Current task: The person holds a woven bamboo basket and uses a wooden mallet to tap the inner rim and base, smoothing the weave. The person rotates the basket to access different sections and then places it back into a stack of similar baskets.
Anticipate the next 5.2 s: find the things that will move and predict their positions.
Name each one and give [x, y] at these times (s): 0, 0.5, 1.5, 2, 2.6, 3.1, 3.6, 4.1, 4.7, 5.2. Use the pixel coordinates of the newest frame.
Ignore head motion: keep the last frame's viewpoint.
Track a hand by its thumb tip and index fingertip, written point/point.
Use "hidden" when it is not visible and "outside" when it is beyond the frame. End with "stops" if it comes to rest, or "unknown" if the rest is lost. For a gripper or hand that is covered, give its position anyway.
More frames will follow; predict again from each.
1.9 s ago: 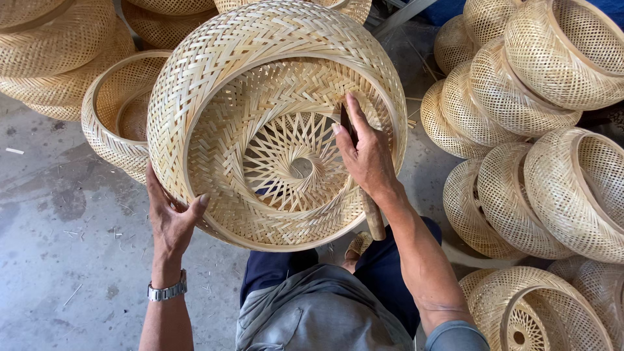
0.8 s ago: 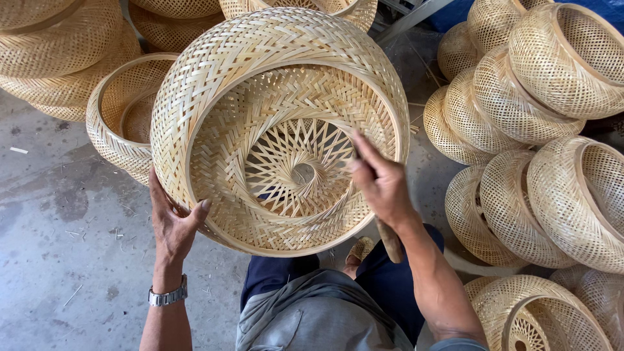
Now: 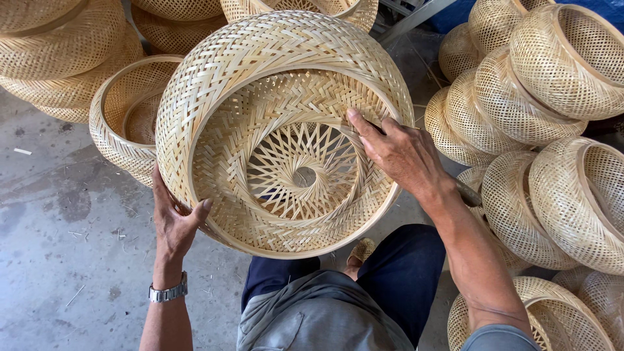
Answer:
knife-like tool with wooden handle: [417, 162] [373, 186] [366, 177] [359, 183] [370, 203] [392, 169] [401, 179] [416, 161] [439, 155] [375, 235]
left hand: [212, 203]/[158, 160] [214, 204]/[155, 163] [220, 207]/[161, 166] [226, 209]/[164, 166] [218, 207]/[163, 161] [216, 206]/[159, 164] [217, 206]/[164, 159] [216, 206]/[166, 160] [217, 197]/[174, 150] [217, 196]/[171, 149]
right hand: [365, 146]/[352, 112] [340, 153]/[336, 121] [343, 138]/[356, 102] [334, 137]/[343, 102] [351, 164]/[359, 128] [362, 148]/[366, 112] [351, 156]/[336, 130] [372, 142]/[365, 107] [377, 144]/[358, 116] [315, 233]/[293, 219]

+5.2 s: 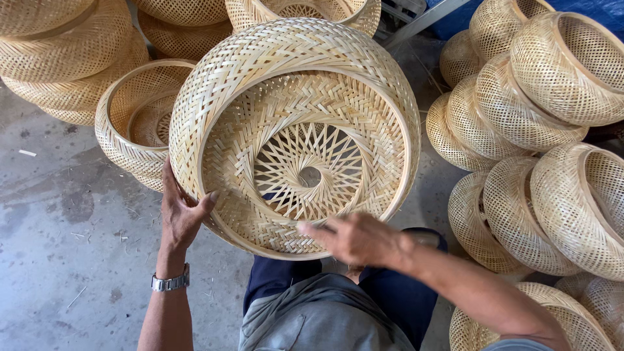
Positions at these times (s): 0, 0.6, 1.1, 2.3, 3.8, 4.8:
knife-like tool with wooden handle: [375, 237] [384, 196] [372, 193] [377, 187] [345, 245] [387, 173]
right hand: [316, 235]/[294, 221] [361, 163]/[372, 121] [349, 150]/[357, 117] [349, 159]/[360, 122] [294, 254]/[270, 241] [334, 160]/[319, 128]

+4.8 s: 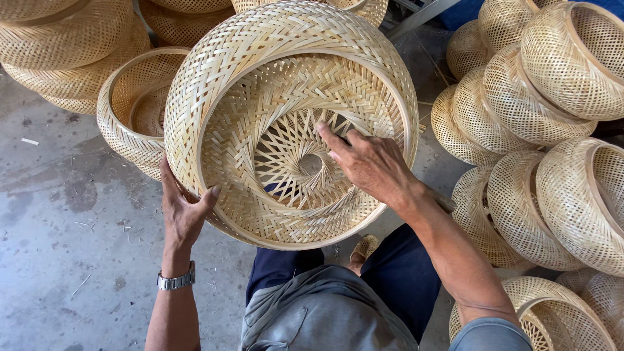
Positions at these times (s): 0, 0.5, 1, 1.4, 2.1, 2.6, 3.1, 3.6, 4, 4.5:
knife-like tool with wooden handle: [390, 169] [346, 238] [394, 164] [399, 159] [343, 251] [407, 231] [357, 189] [348, 186] [344, 184] [356, 178]
left hand: [219, 191]/[167, 147] [213, 189]/[168, 149] [217, 193]/[166, 152] [218, 193]/[162, 155] [213, 192]/[163, 151] [198, 174]/[172, 136] [213, 187]/[164, 148] [216, 185]/[166, 147] [215, 185]/[162, 146] [211, 184]/[159, 148]
right hand: [336, 155]/[322, 122] [287, 239]/[266, 218] [337, 158]/[325, 114] [338, 155]/[323, 113] [285, 273]/[260, 257] [384, 198]/[381, 173] [322, 158]/[324, 120] [311, 157]/[307, 126] [308, 157]/[307, 123] [330, 133]/[330, 108]

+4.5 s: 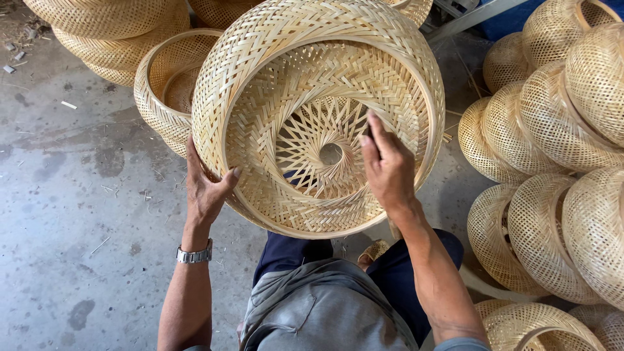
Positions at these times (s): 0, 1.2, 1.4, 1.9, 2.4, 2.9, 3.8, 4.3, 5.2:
large round woven bamboo basket: [318, 115] [310, 111] [310, 110] [306, 108] [307, 107] [304, 104] [306, 107] stops
knife-like tool with wooden handle: [384, 183] [423, 235] [415, 227] [432, 209] [429, 214] [394, 245] [419, 215] [406, 223] [404, 266]
left hand: [241, 170]/[195, 129] [219, 156]/[199, 124] [218, 155]/[199, 122] [217, 155]/[193, 123] [217, 155]/[193, 122] [216, 152]/[194, 123] [221, 154]/[195, 120] stops
right hand: [363, 135]/[368, 110] [399, 210]/[412, 180] [384, 208]/[391, 173] [379, 191]/[375, 154] [377, 187]/[368, 159] [340, 239]/[326, 214] [365, 193]/[353, 167] [369, 190]/[364, 165] [366, 252]/[363, 223]

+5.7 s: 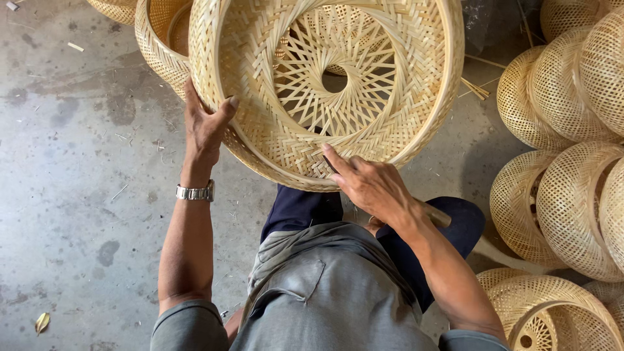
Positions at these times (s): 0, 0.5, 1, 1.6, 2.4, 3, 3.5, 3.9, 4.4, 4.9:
knife-like tool with wooden handle: [387, 191] [379, 182] [428, 183] [397, 181] [379, 162] [375, 165] [385, 171] [379, 166] stops
right hand: [335, 181]/[326, 145] [329, 175]/[310, 151] [415, 138]/[420, 113] [338, 178]/[327, 144] [318, 169]/[296, 141] [317, 166]/[294, 150] [326, 171]/[307, 153] [316, 170]/[297, 135] [315, 171]/[296, 142] [316, 171]/[297, 150]

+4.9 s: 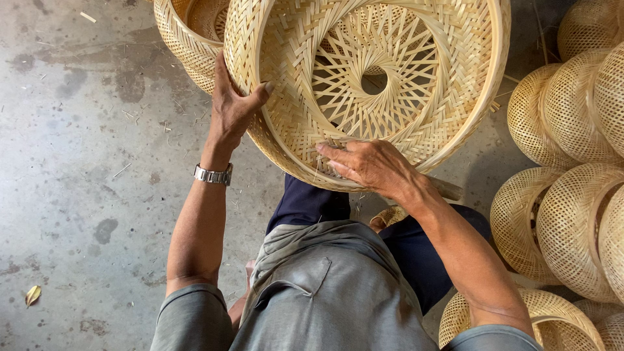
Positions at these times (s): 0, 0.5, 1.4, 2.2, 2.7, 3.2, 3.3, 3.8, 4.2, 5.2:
large round woven bamboo basket: [367, 57] [369, 57] [380, 55] [378, 60] [354, 70] [353, 72] [352, 71] [428, 77] [554, 100] [576, 157]
knife-like tool with wooden handle: [396, 173] [388, 189] [393, 193] [385, 190] [467, 218] [447, 219] [444, 221] [484, 234] [580, 273] [568, 330]
left hand: [271, 92]/[227, 45] [270, 91]/[227, 47] [270, 93]/[235, 39] [273, 96]/[237, 42] [247, 104]/[235, 68] [240, 118]/[233, 86] [240, 121]/[230, 87] [287, 125]/[276, 82] [372, 117]/[364, 84] [434, 155]/[411, 97]
right hand: [335, 169]/[319, 146] [328, 177]/[309, 162] [331, 180]/[324, 145] [329, 171]/[319, 146] [498, 173]/[499, 146] [462, 177]/[448, 160] [462, 179]/[446, 161] [521, 203]/[495, 206] outside/[613, 236] outside/[610, 303]

